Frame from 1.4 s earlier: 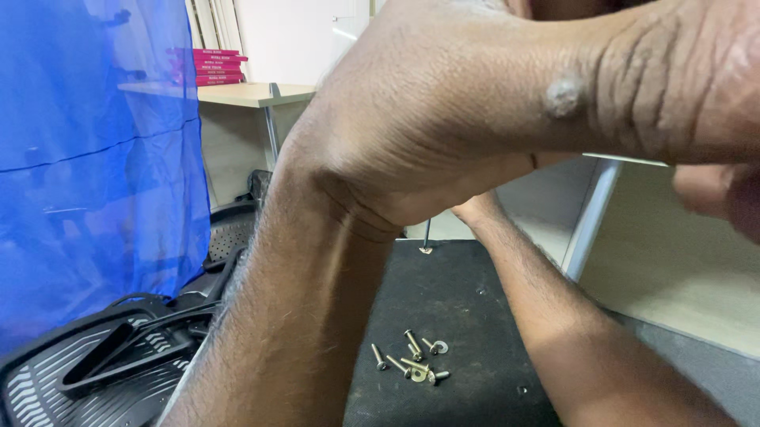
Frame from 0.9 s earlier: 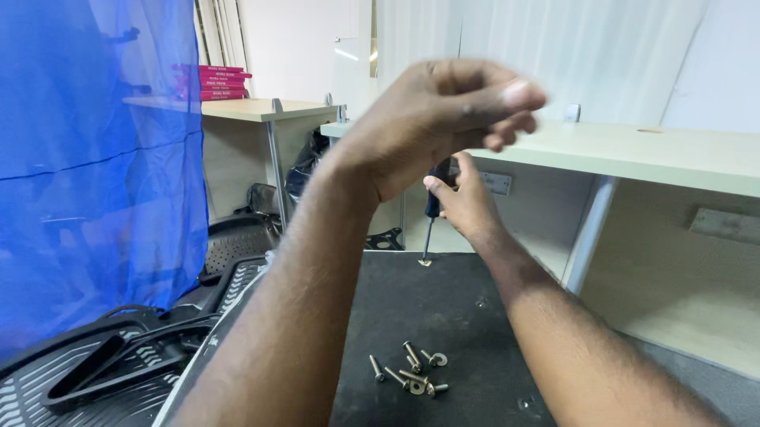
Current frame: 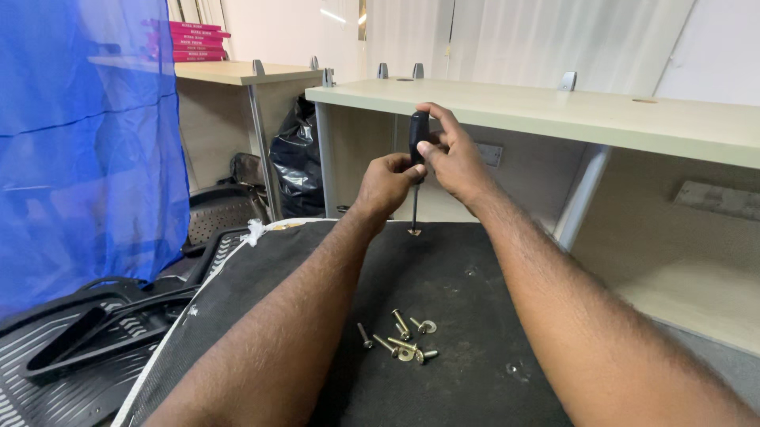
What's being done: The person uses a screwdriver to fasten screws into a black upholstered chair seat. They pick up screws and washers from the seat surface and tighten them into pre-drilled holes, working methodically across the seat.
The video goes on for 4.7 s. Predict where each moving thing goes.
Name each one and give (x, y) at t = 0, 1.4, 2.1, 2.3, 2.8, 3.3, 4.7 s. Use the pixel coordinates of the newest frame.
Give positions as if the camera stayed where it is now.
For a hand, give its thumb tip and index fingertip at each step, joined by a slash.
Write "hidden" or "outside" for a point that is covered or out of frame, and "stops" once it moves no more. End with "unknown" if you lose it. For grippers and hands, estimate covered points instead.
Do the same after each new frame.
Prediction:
black-handled screwdriver: (417, 166) (421, 173) (406, 179) stops
left hand: (422, 168)/(420, 166) (429, 180)/(418, 176) (408, 157)/(406, 146) (410, 159)/(405, 150) (421, 166)/(403, 155) (419, 168)/(402, 155) (411, 162)/(406, 161)
right hand: (421, 147)/(420, 106) (421, 142)/(429, 120) (409, 145)/(407, 120) (405, 145)/(404, 121) (403, 143)/(414, 120) (408, 144)/(416, 125) (398, 143)/(412, 116)

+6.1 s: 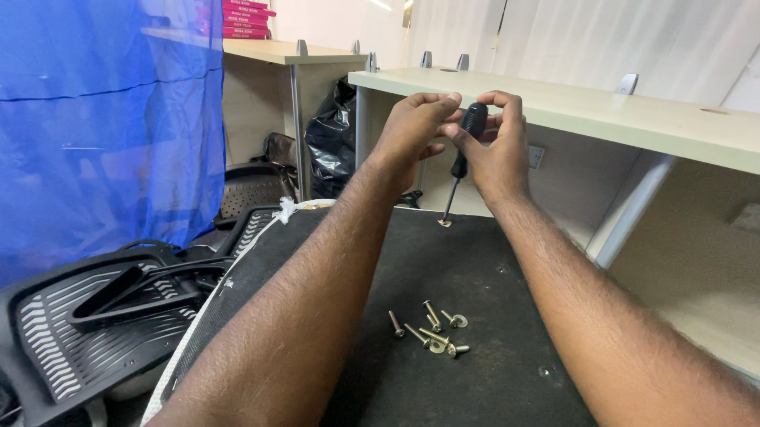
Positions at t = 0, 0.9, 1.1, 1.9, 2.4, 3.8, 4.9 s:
black-handled screwdriver: (461, 161) (452, 163) (452, 162) (439, 164) (456, 168) (463, 163) (441, 170)
left hand: (453, 99)/(453, 106) (463, 120)/(457, 109) (466, 122)/(458, 114) (462, 126)/(433, 122) (483, 129)/(452, 125) (469, 125)/(466, 114) (460, 134)/(436, 127)
right hand: (448, 130)/(483, 101) (459, 132)/(455, 99) (464, 140)/(467, 98) (489, 136)/(501, 94) (456, 147)/(479, 117) (478, 136)/(469, 130) (450, 124)/(463, 117)

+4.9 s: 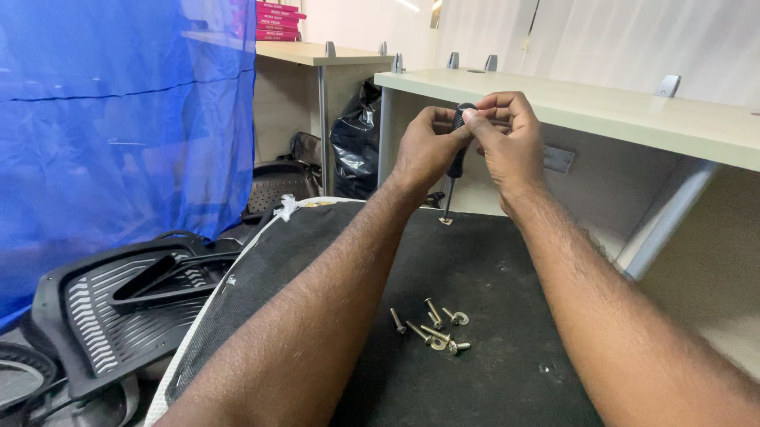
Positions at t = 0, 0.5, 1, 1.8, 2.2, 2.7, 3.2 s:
black-handled screwdriver: (457, 160) (456, 167) (466, 165) (476, 160) (472, 162) (471, 160) (479, 157)
left hand: (476, 125)/(454, 120) (470, 140)/(457, 133) (447, 135)/(444, 137) (483, 139)/(484, 128) (481, 142)/(475, 133) (481, 141)/(467, 134) (489, 154)/(470, 145)
right hand: (466, 115)/(479, 108) (455, 119)/(467, 108) (477, 119)/(477, 106) (495, 116)/(494, 97) (534, 101)/(559, 90) (466, 119)/(491, 102) (483, 114)/(502, 99)

